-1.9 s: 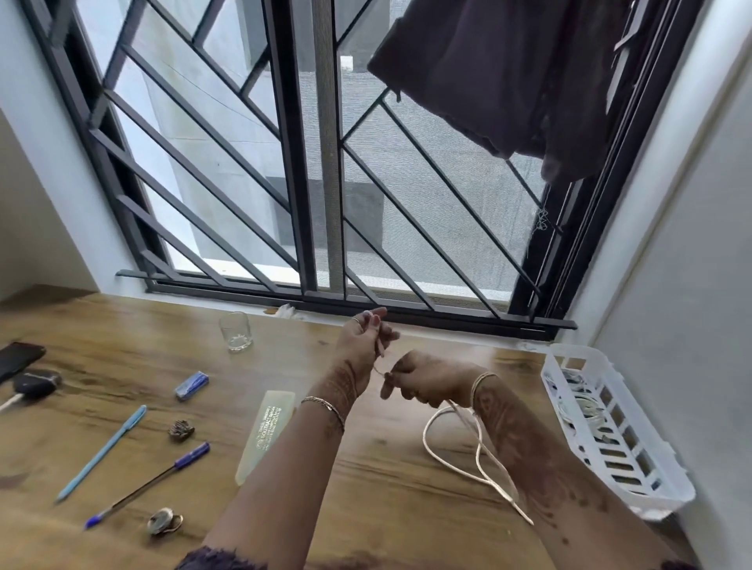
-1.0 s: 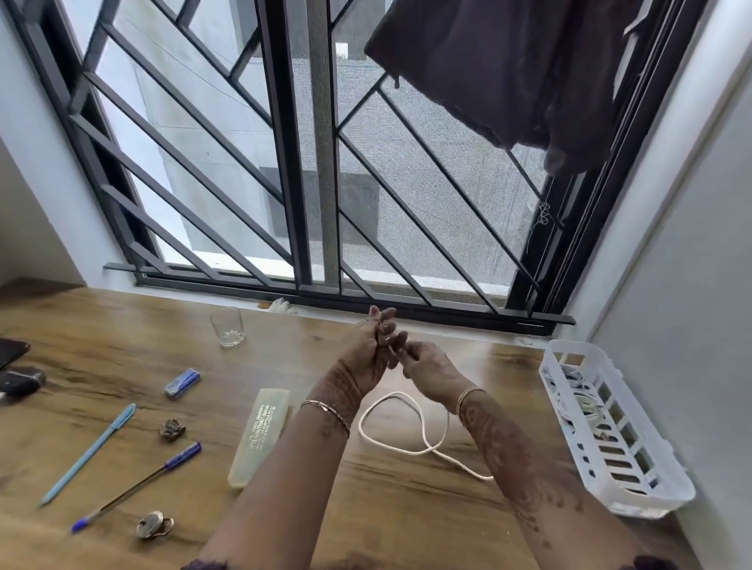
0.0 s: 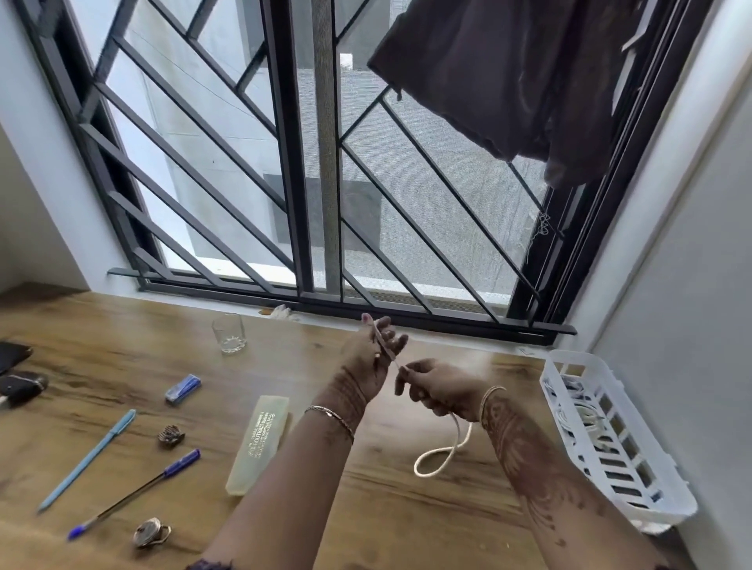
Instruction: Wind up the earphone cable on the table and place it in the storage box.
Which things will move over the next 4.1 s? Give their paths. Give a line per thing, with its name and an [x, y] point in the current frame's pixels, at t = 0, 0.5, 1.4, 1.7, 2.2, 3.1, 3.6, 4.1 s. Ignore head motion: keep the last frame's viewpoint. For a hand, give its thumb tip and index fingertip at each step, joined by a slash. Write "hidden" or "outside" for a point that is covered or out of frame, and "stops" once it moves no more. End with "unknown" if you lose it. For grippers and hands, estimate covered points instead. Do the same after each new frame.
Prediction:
white earphone cable: [449, 444] [452, 419] [405, 350] [414, 357] [388, 340] [416, 366] [407, 364] [416, 366]
left hand: [370, 313]/[392, 325] [407, 337]/[420, 370] [395, 314]/[408, 349] [383, 307]/[416, 360] [371, 306]/[399, 322] [414, 328]/[426, 367] [406, 326]/[394, 358] [412, 327]/[400, 360]
right hand: [397, 363]/[401, 388] [409, 344]/[422, 359] [404, 353]/[409, 373] [409, 322]/[423, 346] [399, 361]/[401, 381] [418, 343]/[413, 345] [420, 340]/[419, 347] [422, 337]/[422, 339]

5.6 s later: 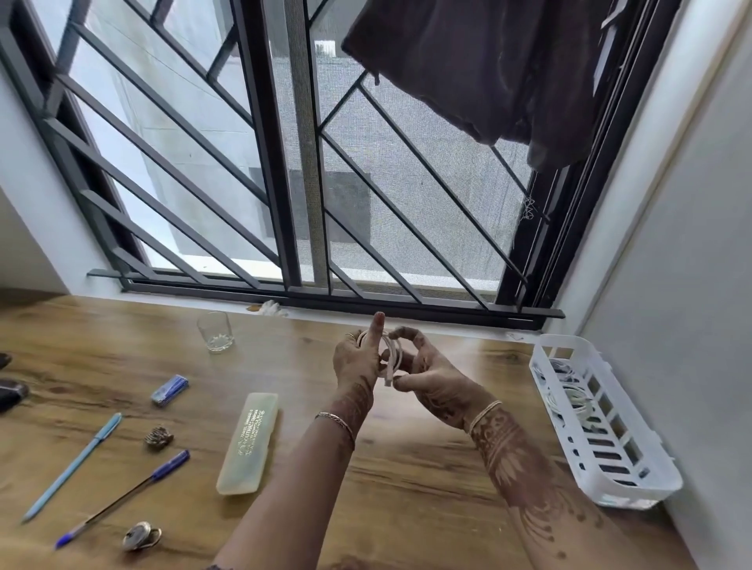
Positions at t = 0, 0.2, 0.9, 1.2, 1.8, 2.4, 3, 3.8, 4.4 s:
white earphone cable: [389, 356] [387, 356] [402, 353] [405, 356] [394, 346] [401, 343] [397, 354] stops
left hand: [383, 313]/[380, 343] [379, 314]/[376, 344] [404, 332]/[398, 339] [405, 335]/[405, 343] [393, 323]/[393, 342] [401, 333]/[392, 347] [397, 345]/[387, 354] [396, 357]/[396, 351] [399, 353]/[400, 348]
right hand: [396, 391]/[387, 340] [380, 385]/[381, 347] [435, 327]/[432, 330] [423, 342]/[431, 341] [398, 344]/[400, 348] [404, 342]/[421, 333] [405, 361]/[395, 351] [403, 355]/[408, 345] [408, 350]/[407, 347]

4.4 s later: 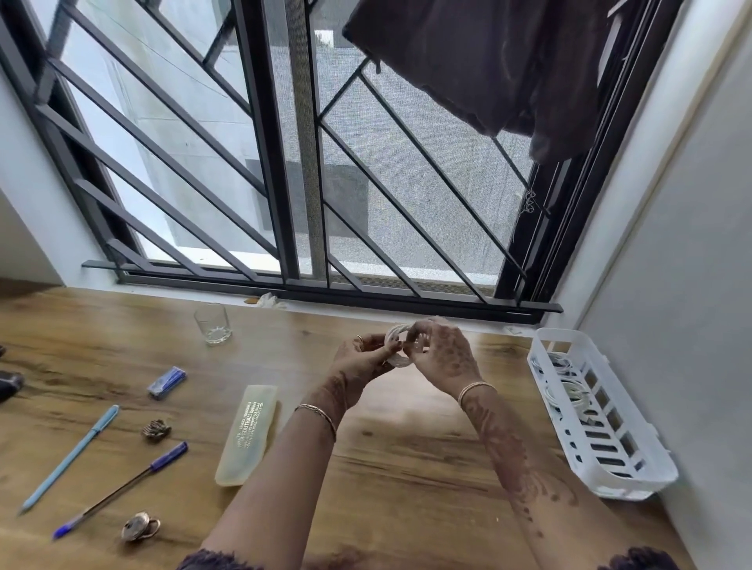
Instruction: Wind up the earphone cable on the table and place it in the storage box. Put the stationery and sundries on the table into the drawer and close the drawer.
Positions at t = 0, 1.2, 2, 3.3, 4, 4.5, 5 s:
white earphone cable: [399, 344] [597, 398] [580, 399] hidden hidden hidden hidden
left hand: [398, 346]/[399, 341] [582, 383]/[572, 380] [572, 407]/[567, 390] outside outside outside outside
right hand: [407, 342]/[406, 340] [629, 382]/[628, 370] [602, 419]/[594, 409] outside outside unknown

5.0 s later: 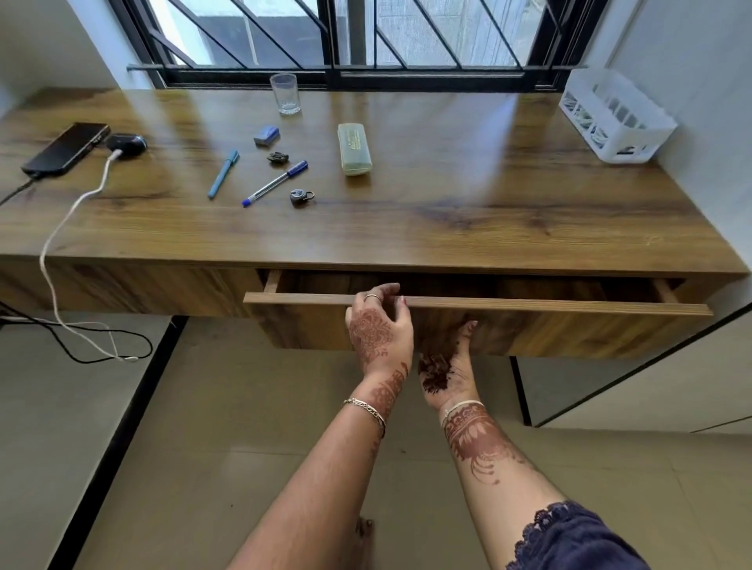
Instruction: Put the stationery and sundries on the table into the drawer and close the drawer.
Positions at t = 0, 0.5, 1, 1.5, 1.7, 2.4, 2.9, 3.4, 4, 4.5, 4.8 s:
wooden drawer: [476, 320] [473, 345] [487, 382] [494, 405] [471, 375] stops
light blue pen: [223, 174] [223, 174] [223, 174] [223, 174] [223, 174] [223, 174] [228, 154] [235, 172] [302, 242] [330, 345] [332, 350]
clear pen with dark blue cap: [275, 183] [275, 183] [275, 183] [275, 183] [275, 183] [275, 183] [267, 196] [281, 187] [332, 248] [356, 347] [351, 355]
left hand: [399, 296]/[397, 288] [414, 307]/[399, 312] [390, 325]/[386, 356] [404, 337]/[418, 382] [406, 326]/[417, 364] [306, 191]/[309, 192] [231, 168]/[222, 157] [234, 177]/[217, 160] [300, 241]/[297, 228] [333, 345]/[320, 335] [337, 343]/[316, 335]
right hand: [470, 318]/[431, 313] [484, 322]/[512, 314] [430, 319]/[448, 360] [417, 339]/[448, 411] [421, 318]/[437, 360] [331, 193]/[342, 182] [263, 165]/[278, 161] [271, 174]/[292, 161] [319, 245]/[326, 237] [341, 348]/[354, 343] [339, 344]/[356, 341]

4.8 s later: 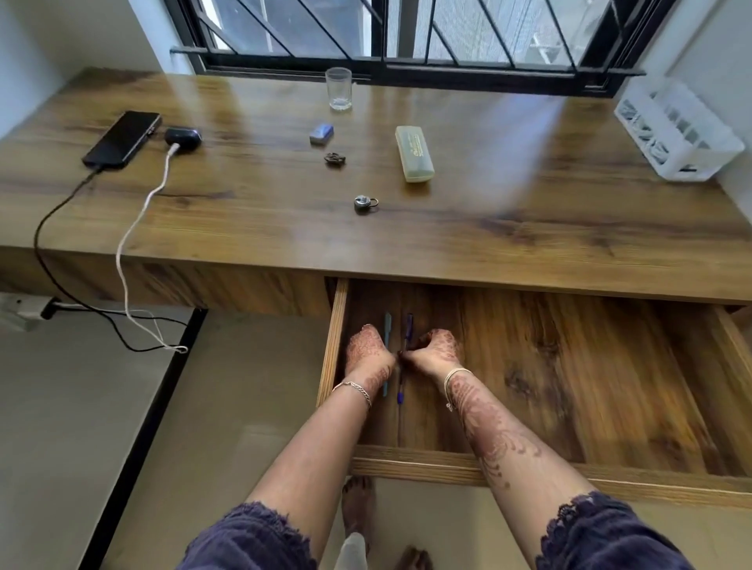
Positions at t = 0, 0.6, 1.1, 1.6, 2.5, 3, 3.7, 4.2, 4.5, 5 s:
small dark padlock: [335, 159] [335, 159] [335, 159] [335, 159] [344, 161] [375, 235] [428, 364] [434, 373] stops
round silver padlock: [365, 203] [365, 203] [365, 203] [365, 203] [373, 191] [414, 250] [458, 375] stops
left hand: [396, 349]/[373, 338] [392, 336]/[376, 318] [375, 254]/[371, 244] [330, 174]/[325, 160] [349, 169]/[344, 160] [385, 243]/[378, 230] [431, 370]/[425, 350] [434, 356]/[427, 325] [396, 252]/[385, 229] [319, 143]/[308, 126]
right hand: [398, 350]/[413, 347] [407, 336]/[416, 333] [391, 263]/[404, 245] [348, 208]/[361, 185] [356, 197]/[368, 185] [397, 259]/[400, 241] [452, 378]/[452, 363] [452, 360]/[461, 329] [422, 271]/[442, 235] [384, 165]/[407, 135]

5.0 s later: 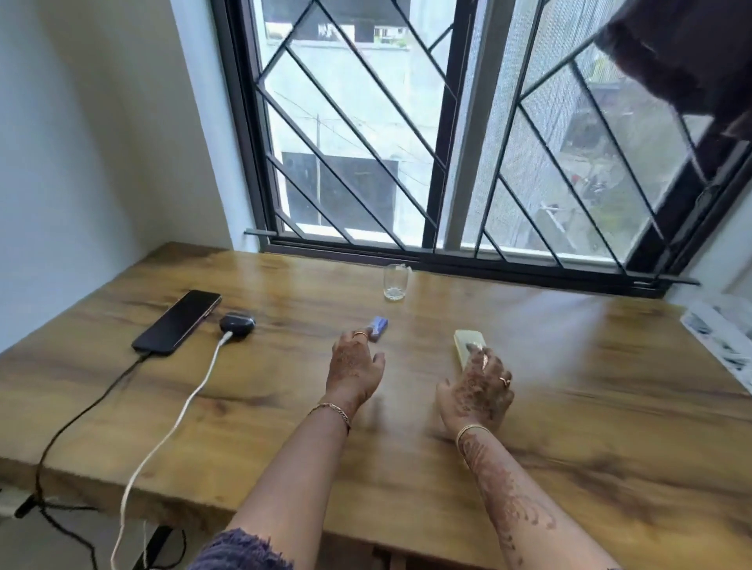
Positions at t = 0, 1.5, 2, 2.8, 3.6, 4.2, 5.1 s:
small blue eraser: [377, 328] [528, 554] outside outside stops
pale yellow plastic case: [471, 350] outside outside outside hidden hidden outside
small clear glass: [396, 282] [396, 282] [396, 282] [396, 282] [396, 282] [395, 276] [489, 397]
left hand: [379, 351]/[368, 329] outside/[516, 556] outside outside [407, 333]/[383, 317] [395, 282]/[395, 285] [517, 435]/[483, 394]
right hand: [447, 379]/[472, 349] outside outside outside [415, 360]/[459, 316] [391, 286]/[406, 266] [484, 433]/[504, 397]

